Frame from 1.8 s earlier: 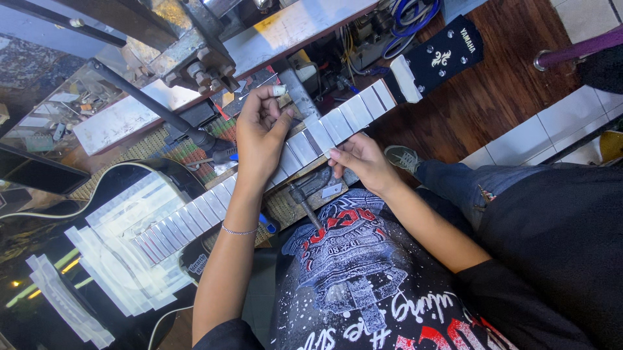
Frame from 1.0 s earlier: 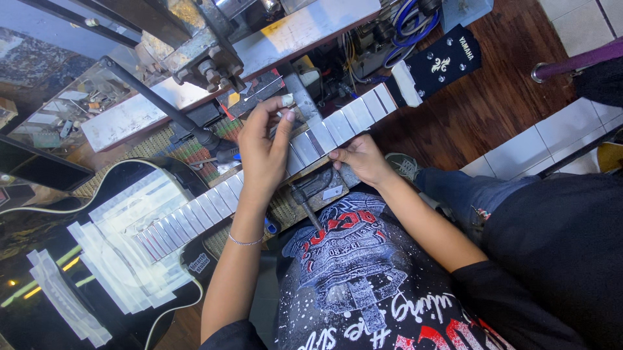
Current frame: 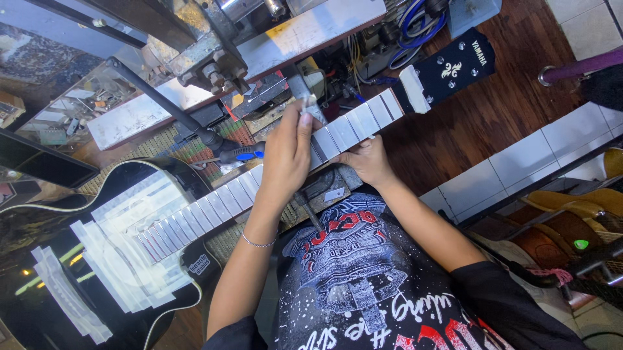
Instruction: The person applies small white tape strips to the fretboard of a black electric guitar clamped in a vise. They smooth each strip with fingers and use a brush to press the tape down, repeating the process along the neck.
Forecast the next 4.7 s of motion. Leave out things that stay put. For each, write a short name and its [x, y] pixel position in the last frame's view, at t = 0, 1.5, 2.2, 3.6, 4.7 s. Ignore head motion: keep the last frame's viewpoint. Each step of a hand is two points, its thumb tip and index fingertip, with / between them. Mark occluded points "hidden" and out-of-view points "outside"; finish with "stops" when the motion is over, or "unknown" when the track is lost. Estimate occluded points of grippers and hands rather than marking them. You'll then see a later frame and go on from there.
left hand: [307, 116]/[314, 104] [215, 193]/[201, 173] [173, 293]/[153, 285] [155, 307]/[128, 320] [157, 306]/[124, 322]
right hand: [325, 155]/[330, 138] [283, 216]/[274, 214] [180, 245]/[176, 242] [181, 265]/[172, 265] [185, 304]/[179, 306]

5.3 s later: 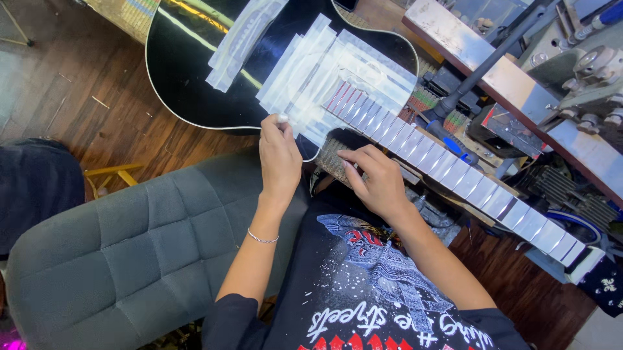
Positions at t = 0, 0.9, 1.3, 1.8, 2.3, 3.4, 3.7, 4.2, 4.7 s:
small white tape strip: [286, 117] [412, 171] [503, 205] [524, 213] [528, 216] [532, 228] [520, 227] [529, 223] [526, 223]
left hand: [287, 130]/[280, 117] [413, 164]/[414, 144] [513, 195]/[525, 184] [540, 201]/[561, 188] [547, 205]/[563, 187] [547, 215]/[558, 201] [548, 214]/[558, 199] [545, 207]/[559, 192] [542, 207]/[553, 193]
right hand: [345, 161]/[340, 155] [403, 179]/[396, 170] [495, 216]/[474, 217] [512, 225]/[490, 234] [515, 228]/[495, 238] [512, 237]/[503, 239] [509, 241]/[492, 241] [517, 239]/[504, 241] [514, 240]/[502, 240]

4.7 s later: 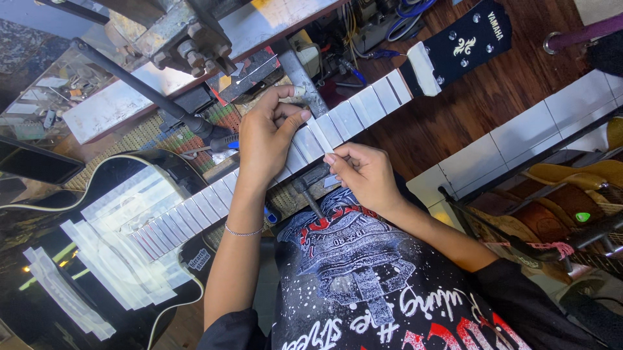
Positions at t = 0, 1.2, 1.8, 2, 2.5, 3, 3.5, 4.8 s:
left hand: [308, 113]/[299, 94] [308, 113]/[295, 95] [308, 113]/[291, 97] [307, 115]/[289, 96] [307, 116]/[291, 97] [305, 114]/[290, 94] [302, 115]/[291, 97] [311, 132]/[291, 110]
right hand: [330, 157]/[328, 166] [331, 159]/[330, 166] [331, 159]/[329, 167] [329, 157]/[328, 167] [326, 156]/[329, 164] [333, 149]/[354, 170] [328, 140]/[355, 162] [350, 148]/[351, 141]

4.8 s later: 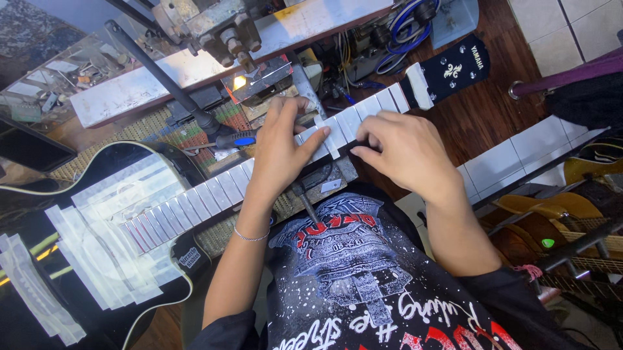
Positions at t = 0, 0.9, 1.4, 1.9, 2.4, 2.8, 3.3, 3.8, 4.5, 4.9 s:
long black brush: [167, 84] [167, 84] [167, 84] [141, 90] [97, 182] [218, 112] [138, 116] [86, 173] [80, 161] [146, 180]
small white tape strip: [330, 141] [326, 133] [320, 127] stops
left hand: [325, 131]/[308, 109] [337, 152]/[321, 104] [220, 117]/[202, 101] [153, 93]/[133, 92] [115, 180]/[79, 168] [152, 216]/[128, 196] [133, 257]/[129, 244] [95, 289]/[89, 277] [91, 301]/[89, 291] [99, 291]/[91, 285]
right hand: [362, 148]/[363, 142] [357, 140]/[342, 111] [355, 135]/[336, 104] [331, 153]/[308, 104] [206, 178]/[171, 143] [222, 191]/[218, 184] [132, 163]/[143, 162] [96, 230]/[100, 221] [56, 219]/[69, 205] [152, 230]/[153, 221]

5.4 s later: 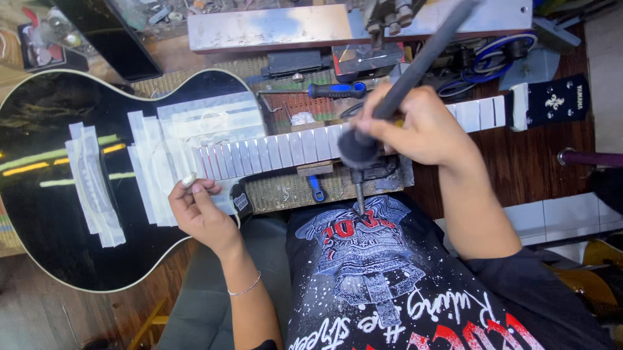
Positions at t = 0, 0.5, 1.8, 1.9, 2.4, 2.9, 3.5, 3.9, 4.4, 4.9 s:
long black brush: [414, 76] [488, 61] [512, 81] [492, 91] [451, 121] [507, 119] [481, 137] [453, 138] [353, 135] [262, 142]
left hand: [194, 186]/[189, 182] [200, 182]/[199, 176] [201, 184]/[199, 179] [201, 182]/[199, 178] [196, 184]/[195, 179] [198, 183]/[197, 179] [203, 181]/[204, 177] [210, 178]/[212, 174] [206, 111]/[212, 106] [182, 86]/[191, 78]
right hand: [361, 128]/[362, 124] [432, 63]/[436, 63] [432, 78]/[442, 79] [413, 109]/[419, 107] [402, 107]/[404, 105] [442, 105]/[446, 106] [426, 119]/[428, 120] [417, 119]/[420, 122] [312, 147]/[315, 149] [243, 141]/[245, 146]

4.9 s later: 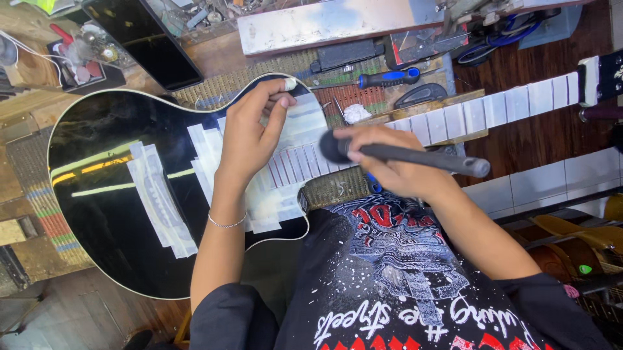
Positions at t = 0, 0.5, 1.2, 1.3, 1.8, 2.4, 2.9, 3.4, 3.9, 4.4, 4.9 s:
long black brush: [404, 156] [350, 71] [341, 45] [348, 40] [356, 39] stops
left hand: [283, 98]/[291, 87] [268, 93]/[273, 83] [275, 89]/[281, 83] [276, 88]/[281, 81] [286, 90]/[291, 83] [363, 122]/[376, 109] [382, 120]/[402, 112] [384, 122]/[403, 109] [359, 128]/[366, 117] [354, 131]/[360, 120] [351, 139]/[353, 122]
right hand: [354, 150]/[355, 155] [358, 85]/[362, 76] [353, 78]/[362, 66] [356, 69]/[370, 62] [373, 81]/[385, 60] [414, 144]/[408, 137] [413, 171]/[404, 177] [440, 134]/[426, 147] [439, 153]/[434, 138] [424, 162]/[412, 155] [423, 162]/[412, 154]

